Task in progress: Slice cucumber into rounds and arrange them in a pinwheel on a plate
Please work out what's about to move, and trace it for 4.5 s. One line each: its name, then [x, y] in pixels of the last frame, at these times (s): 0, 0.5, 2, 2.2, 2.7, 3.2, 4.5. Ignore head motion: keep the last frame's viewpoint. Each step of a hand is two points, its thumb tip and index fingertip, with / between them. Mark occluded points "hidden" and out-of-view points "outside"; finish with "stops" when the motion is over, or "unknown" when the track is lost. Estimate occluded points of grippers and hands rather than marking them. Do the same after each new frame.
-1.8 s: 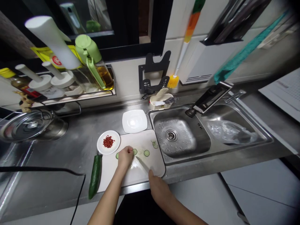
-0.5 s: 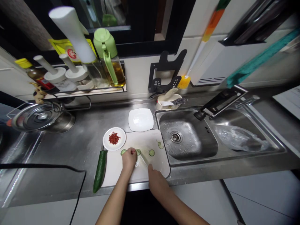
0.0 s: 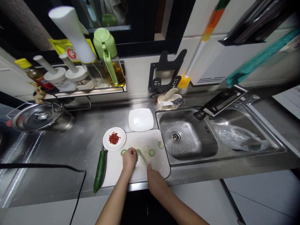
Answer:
kitchen knife with black handle: [146, 161] [149, 166] [151, 169] [150, 167] [151, 164] [146, 161] [148, 165]
round cucumber slice: [138, 152] [138, 151] [124, 152] stops
round cucumber slice: [152, 153] [152, 153] [153, 153] [149, 150] [138, 152] stops
left hand: [135, 152]/[136, 152] [136, 151]/[136, 152] [152, 153]/[152, 152] [147, 150]/[148, 150] [135, 152]/[136, 153] stops
right hand: [154, 177]/[148, 169] [161, 184]/[154, 173] [161, 180]/[155, 175] [162, 181]/[155, 176] [164, 182]/[156, 168] [155, 175]/[149, 165] [161, 184]/[153, 171]

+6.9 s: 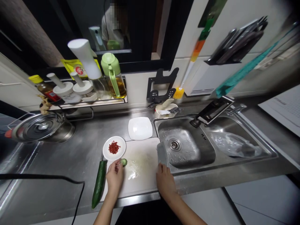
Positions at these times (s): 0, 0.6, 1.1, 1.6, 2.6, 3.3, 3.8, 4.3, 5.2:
white square plate: [140, 128] [141, 128] [141, 129] [144, 156] [144, 159] stops
round cucumber slice: [124, 162] [124, 162] [124, 162] [124, 162] [124, 162] [124, 162] [124, 162] [141, 163] [144, 151]
left hand: [121, 164]/[120, 160] [134, 134]/[129, 134] [132, 135]/[129, 135] [132, 165]/[131, 164] [131, 168]/[130, 167] [121, 164]/[121, 162] [124, 162]/[123, 163] [141, 163]/[138, 164] [141, 150]/[142, 149]
right hand: [161, 173]/[160, 165] [154, 130]/[152, 129] [155, 131]/[153, 130] [160, 157]/[159, 155] [159, 160]/[159, 158] [158, 161]/[159, 159] [158, 159]/[158, 155] [143, 162]/[142, 163] [147, 152]/[146, 154]

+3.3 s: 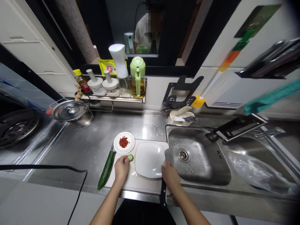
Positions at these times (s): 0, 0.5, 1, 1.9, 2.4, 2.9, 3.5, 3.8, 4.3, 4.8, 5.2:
round cucumber slice: [130, 157] [131, 158] [147, 163] [151, 152] [151, 150] stops
left hand: [128, 159]/[128, 157] [131, 157]/[130, 158] [148, 163]/[145, 163] [149, 151]/[150, 150] [147, 147]/[149, 148] [147, 147]/[150, 144] [148, 152]/[152, 146] [149, 152]/[152, 146] [148, 152]/[152, 146] [129, 155]/[130, 152] [129, 159]/[128, 155]
right hand: [164, 166]/[165, 165] [164, 164]/[164, 160] [150, 163]/[148, 163] [154, 155]/[153, 156] [154, 152]/[154, 151] [155, 153]/[152, 152] [154, 160]/[150, 152] [153, 160]/[150, 152] [153, 160]/[150, 152] [156, 162]/[153, 156] [156, 168]/[153, 162]

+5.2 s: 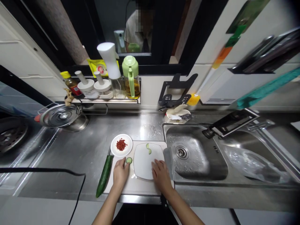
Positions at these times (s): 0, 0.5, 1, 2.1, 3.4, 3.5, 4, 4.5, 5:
round cucumber slice: [129, 160] [129, 160] [137, 163] [147, 167] [148, 149] stops
left hand: [127, 162]/[126, 157] [128, 161]/[128, 159] [137, 162]/[135, 162] [146, 162]/[147, 165] [144, 150]/[145, 149] stops
right hand: [155, 169]/[152, 163] [154, 171]/[150, 164] [152, 165]/[149, 161] [150, 167]/[148, 167] [154, 147]/[151, 147] stops

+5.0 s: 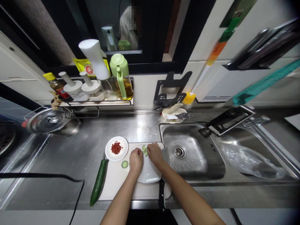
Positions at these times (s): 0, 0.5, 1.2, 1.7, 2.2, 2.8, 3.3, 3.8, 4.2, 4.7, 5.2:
round cucumber slice: [125, 164] [125, 164] [124, 164] [126, 164] [137, 169] [143, 172] [142, 173] [149, 171] [155, 162] stops
left hand: [140, 152]/[141, 153] [135, 154]/[136, 152] [123, 166]/[124, 161] [124, 166]/[124, 167] [137, 169]/[134, 170] [142, 170]/[142, 172] [142, 167]/[143, 170] [148, 170]/[147, 169] [152, 163]/[152, 163] stops
right hand: [149, 148]/[148, 149] [151, 152]/[150, 153] [148, 176]/[145, 177] [148, 176]/[145, 178] [145, 173]/[143, 169] [145, 173]/[144, 173] [146, 175]/[144, 175] [155, 169]/[152, 170] [160, 160]/[159, 160] stops

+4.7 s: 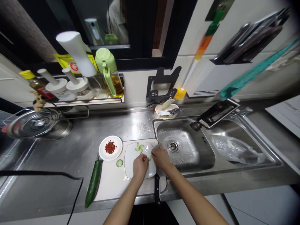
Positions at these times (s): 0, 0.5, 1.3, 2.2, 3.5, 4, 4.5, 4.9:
round cucumber slice: [120, 163] [120, 163] [120, 163] [120, 163] [132, 166] [140, 168] [148, 168] [150, 159]
left hand: [146, 158]/[147, 159] [146, 159]/[147, 159] [146, 159]/[147, 160] [119, 164]/[120, 163] [132, 167]/[131, 167] [138, 163]/[140, 168] [148, 167]/[147, 166] [146, 158]/[147, 158]
right hand: [153, 153]/[153, 155] [154, 155]/[154, 156] [155, 163]/[153, 157] [150, 166]/[149, 167] [142, 169]/[138, 164] [145, 168]/[144, 170] [153, 168]/[150, 169] [155, 162]/[153, 160]

